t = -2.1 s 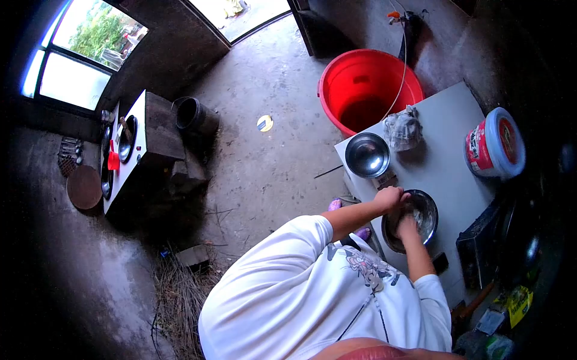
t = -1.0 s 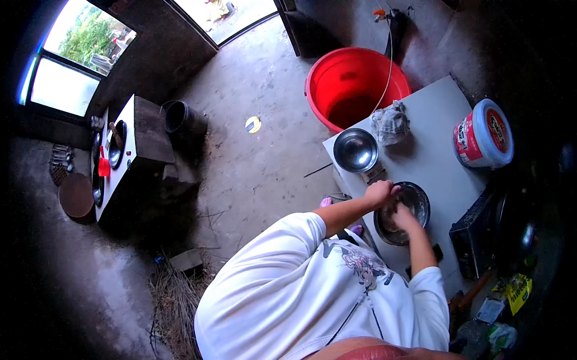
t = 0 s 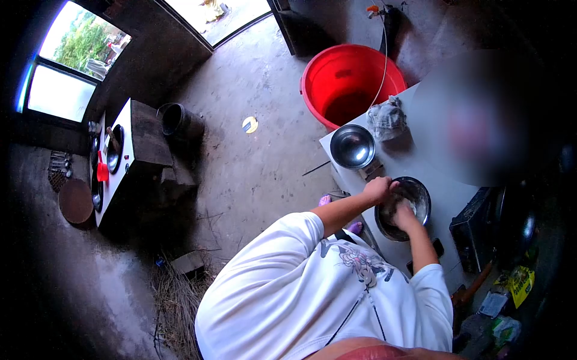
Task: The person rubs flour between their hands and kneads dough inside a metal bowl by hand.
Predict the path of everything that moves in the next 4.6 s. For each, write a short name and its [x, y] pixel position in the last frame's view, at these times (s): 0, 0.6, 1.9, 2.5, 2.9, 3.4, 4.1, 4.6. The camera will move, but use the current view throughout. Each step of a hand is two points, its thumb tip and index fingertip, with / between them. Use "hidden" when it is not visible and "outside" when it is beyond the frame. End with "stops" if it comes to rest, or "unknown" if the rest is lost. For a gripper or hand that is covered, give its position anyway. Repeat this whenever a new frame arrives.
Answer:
lump of white dough: [406, 208] [395, 215] [398, 217] [403, 190] [412, 196] [394, 216] [397, 213] [398, 211]
left hand: [398, 181]/[388, 186] [396, 182]/[387, 186] [397, 180]/[386, 184] [390, 185]/[383, 193] [389, 191]/[380, 197] [391, 195]/[393, 190] [384, 200]/[387, 193] [385, 199]/[388, 192]
right hand: [396, 212]/[396, 204] [395, 216]/[396, 218] [401, 224]/[406, 210] [404, 193]/[411, 181] [411, 203]/[423, 189] [410, 205]/[410, 205] [388, 206]/[389, 205] [386, 207]/[387, 206]

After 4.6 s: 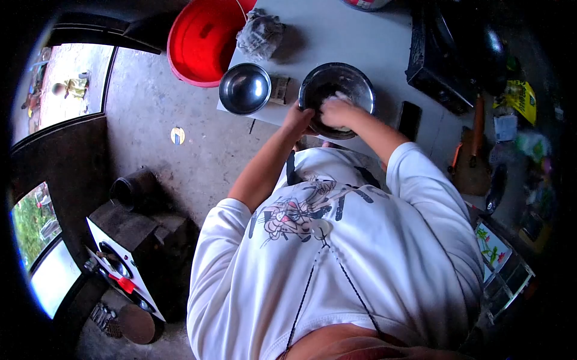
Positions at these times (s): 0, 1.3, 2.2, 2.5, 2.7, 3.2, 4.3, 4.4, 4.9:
lump of white dough: [338, 108] [333, 117] [327, 109] [333, 107] [332, 109] [329, 115] [335, 109] [343, 102] [347, 95]
left hand: [314, 108]/[313, 98] [314, 108]/[313, 100] [313, 111]/[316, 102] [313, 109]/[317, 102] [312, 110]/[315, 103] [309, 93]/[314, 99] [303, 96]/[299, 105] [303, 94]/[300, 104] [304, 92]/[300, 100]
right hand: [323, 112]/[326, 110] [331, 119]/[335, 111] [328, 106]/[328, 98] [328, 120]/[321, 113] [324, 103]/[321, 95] [330, 117]/[328, 109] [337, 111]/[340, 99] [347, 102]/[352, 94] [334, 126]/[332, 126]

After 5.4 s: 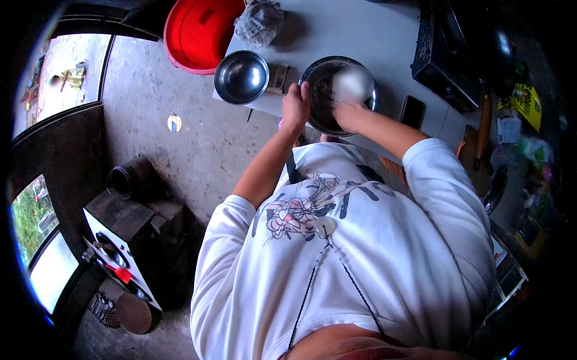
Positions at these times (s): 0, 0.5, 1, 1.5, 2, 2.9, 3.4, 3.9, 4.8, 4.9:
lump of white dough: [351, 86] [351, 86] [351, 86] [351, 86] [351, 86] [351, 86] [351, 86] [351, 86] [332, 95] [330, 96]
left hand: [305, 81]/[300, 90] [303, 76]/[298, 85] [302, 76]/[295, 85] [305, 75]/[298, 85] [303, 77]/[297, 87] [295, 75]/[296, 84] [294, 73]/[297, 83] [291, 73]/[293, 84] [297, 72]/[296, 85] [297, 72]/[297, 84]
right hand: [335, 109]/[336, 106] [331, 107]/[326, 100] [330, 121]/[336, 113] [337, 120]/[337, 120] [321, 106]/[323, 105] [309, 93]/[302, 96] [305, 106]/[298, 99] [313, 112]/[303, 106] [317, 108]/[316, 101] [312, 108]/[309, 102]

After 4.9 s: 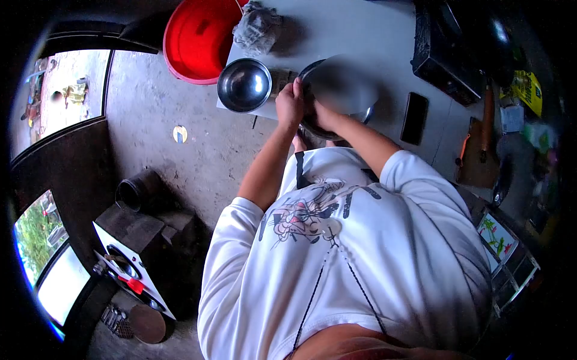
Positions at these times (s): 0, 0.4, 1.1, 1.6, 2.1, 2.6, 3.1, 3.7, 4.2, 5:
lump of white dough: [333, 98] [327, 102] [331, 106] [326, 105] [328, 103] [328, 100] [323, 112] [325, 100] [337, 112] [329, 108]
right hand: [316, 112]/[313, 106] [323, 89]/[317, 86] [328, 113]/[330, 111] [316, 92]/[319, 89] [335, 106]/[336, 102] [332, 77]/[326, 74] [318, 114]/[320, 108] [318, 77]/[322, 73] [341, 123]/[336, 115] [334, 97]/[337, 95]

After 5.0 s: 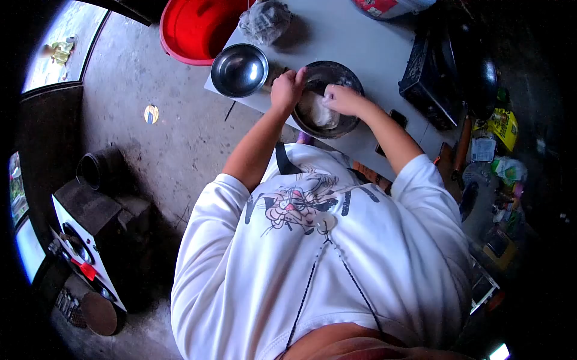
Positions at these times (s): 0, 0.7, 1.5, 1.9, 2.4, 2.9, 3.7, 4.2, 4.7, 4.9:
lump of white dough: [319, 110] [318, 107] [342, 95] [342, 95] [342, 95] [342, 95] [342, 95] [342, 95] [325, 101] [326, 103]
left hand: [305, 67]/[297, 79] [304, 70]/[298, 82] [302, 98]/[290, 88] [302, 97]/[303, 88] [301, 93]/[300, 86] [298, 91]/[297, 86] [302, 92]/[298, 88] [303, 103]/[297, 101] [305, 92]/[303, 97] [304, 93]/[302, 99]
right hand: [325, 100]/[328, 99] [314, 98]/[321, 82] [319, 122]/[319, 120] [309, 121]/[310, 113] [312, 124]/[313, 115] [307, 111]/[309, 103] [304, 115]/[305, 110] [309, 114]/[310, 107] [322, 105]/[321, 96] [313, 113]/[311, 109]

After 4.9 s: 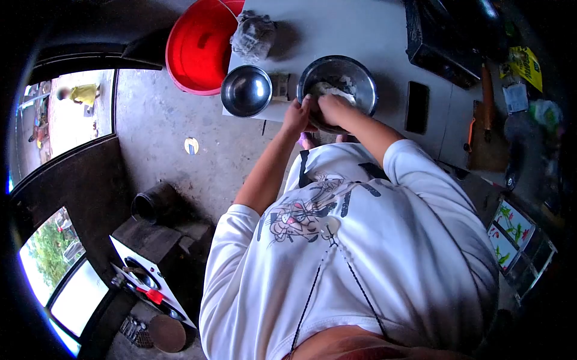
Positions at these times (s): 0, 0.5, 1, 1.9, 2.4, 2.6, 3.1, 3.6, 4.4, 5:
lump of white dough: [333, 96] [330, 97] [331, 104] [338, 96] [336, 97] [332, 106] [335, 98] [339, 105] [347, 94] [347, 84]
left hand: [309, 93]/[311, 99] [307, 90]/[309, 96] [305, 88]/[307, 92] [311, 82]/[311, 90] [310, 82]/[308, 88] [309, 81]/[305, 85] [309, 83]/[306, 86] [314, 116]/[319, 124] [317, 95]/[316, 92] [316, 92]/[315, 91]
right hand: [326, 109]/[324, 105] [324, 82]/[328, 81] [343, 116]/[343, 113] [341, 104]/[338, 96] [331, 77]/[336, 74] [330, 99]/[338, 93] [323, 90]/[326, 90] [343, 82]/[339, 77] [329, 76]/[332, 77] [330, 84]/[330, 84]

